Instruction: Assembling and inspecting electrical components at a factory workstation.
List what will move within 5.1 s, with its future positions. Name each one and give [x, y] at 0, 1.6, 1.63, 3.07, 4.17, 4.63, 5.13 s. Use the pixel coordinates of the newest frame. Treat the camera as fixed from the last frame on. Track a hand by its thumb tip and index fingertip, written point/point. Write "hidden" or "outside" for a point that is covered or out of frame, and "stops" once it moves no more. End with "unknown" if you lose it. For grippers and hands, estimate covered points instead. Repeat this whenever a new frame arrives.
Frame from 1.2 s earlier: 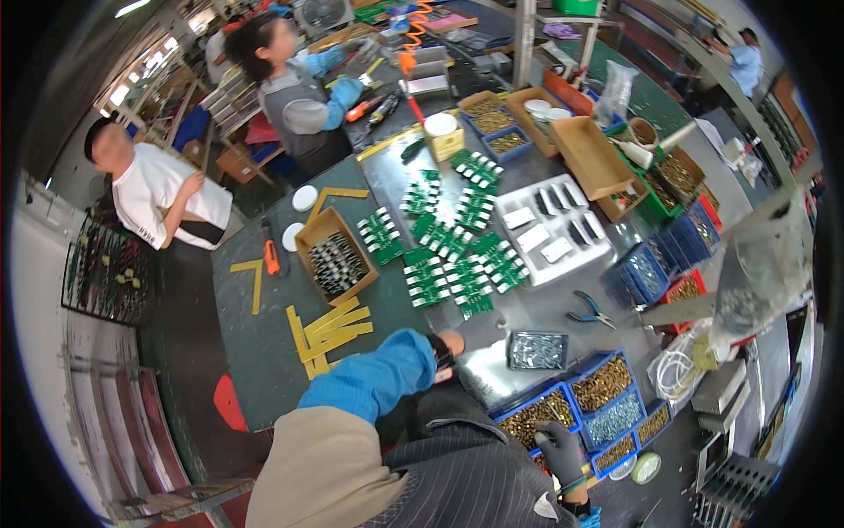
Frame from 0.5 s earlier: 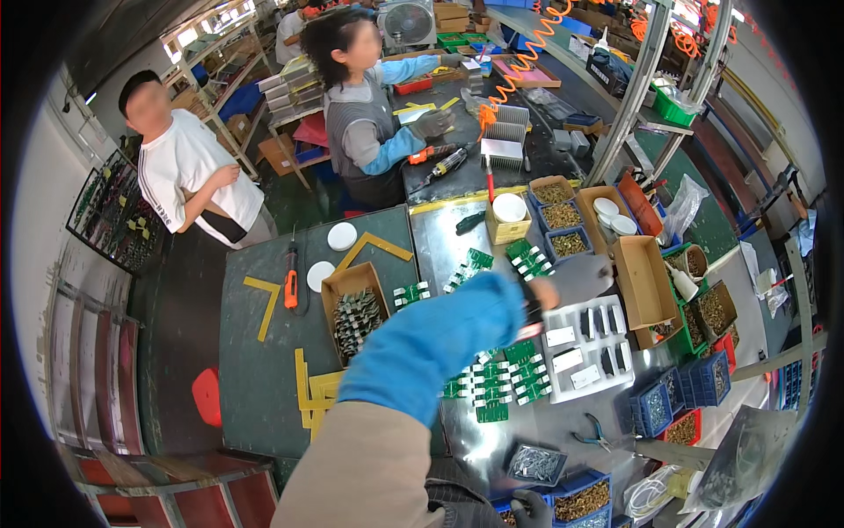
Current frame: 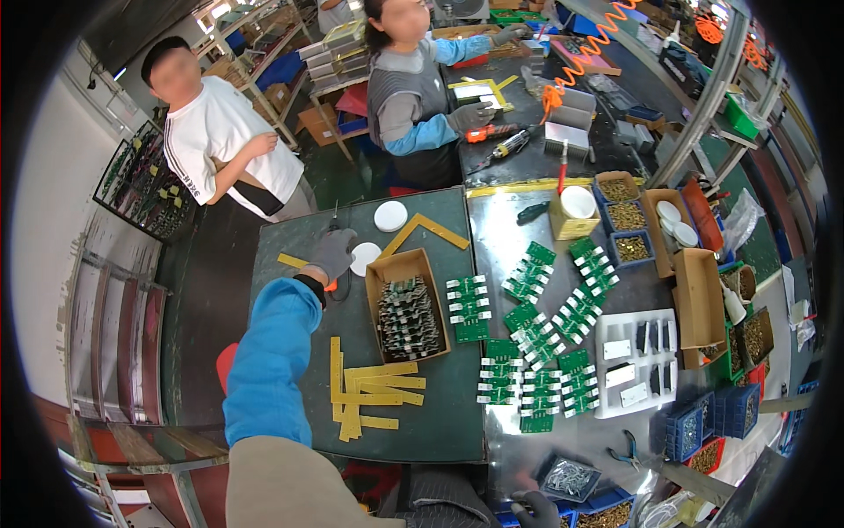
round white plastic lid: [365, 259] [506, 475] [518, 487] outside hidden outside outside
left hand: [357, 254]/[355, 237] [489, 463]/[538, 466] [505, 472]/[549, 481] outside [581, 491]/[596, 492] [590, 514]/[605, 518] [574, 494]/[588, 496]
right hand: [516, 506]/[518, 497] [545, 527]/[576, 495] outside/[581, 499] outside unknown

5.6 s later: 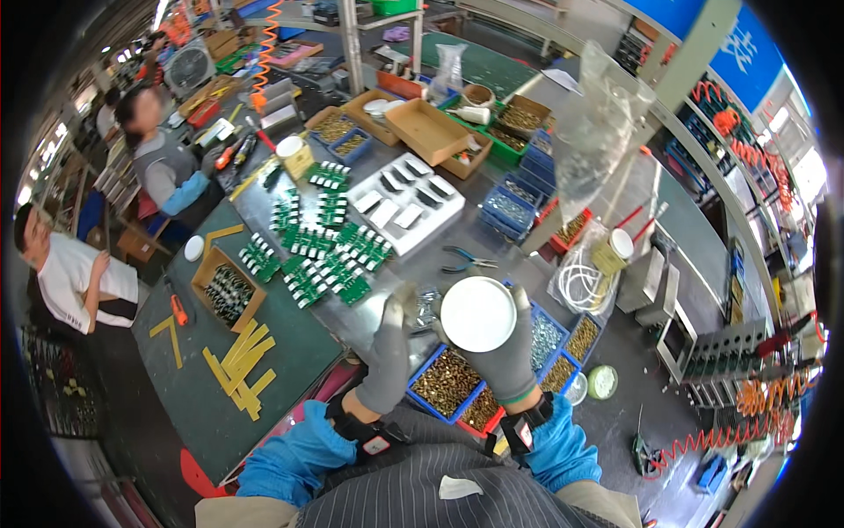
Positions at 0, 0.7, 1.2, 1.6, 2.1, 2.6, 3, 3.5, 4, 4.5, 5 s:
round white plastic lid: [477, 314] [477, 326] [458, 331] [480, 317] [640, 273] [624, 233] [623, 232] [620, 231] hidden hidden hidden
small grey-blue bin of silver screws: [423, 310] [423, 310] [423, 310] [423, 310] [423, 310] [423, 310] [423, 310] [423, 310] [426, 303] [434, 272] [469, 266]
left hand: [417, 320]/[421, 291] [476, 357]/[448, 308] [496, 379]/[495, 331] [497, 380]/[503, 332] [421, 353]/[426, 339] [394, 344]/[398, 328] [407, 342]/[405, 332] [400, 330]/[396, 340] [411, 312]/[405, 316] [414, 276]/[406, 273] [451, 268]/[440, 266]
right hand: [463, 315]/[481, 280] [502, 302]/[470, 285] [512, 308]/[477, 291] [526, 314]/[490, 305] [624, 284]/[644, 270] [611, 243]/[630, 239] [626, 253]/[643, 246] [497, 329]/[500, 313] [466, 347]/[465, 336] [587, 336]/[585, 329] [607, 286]/[603, 279]

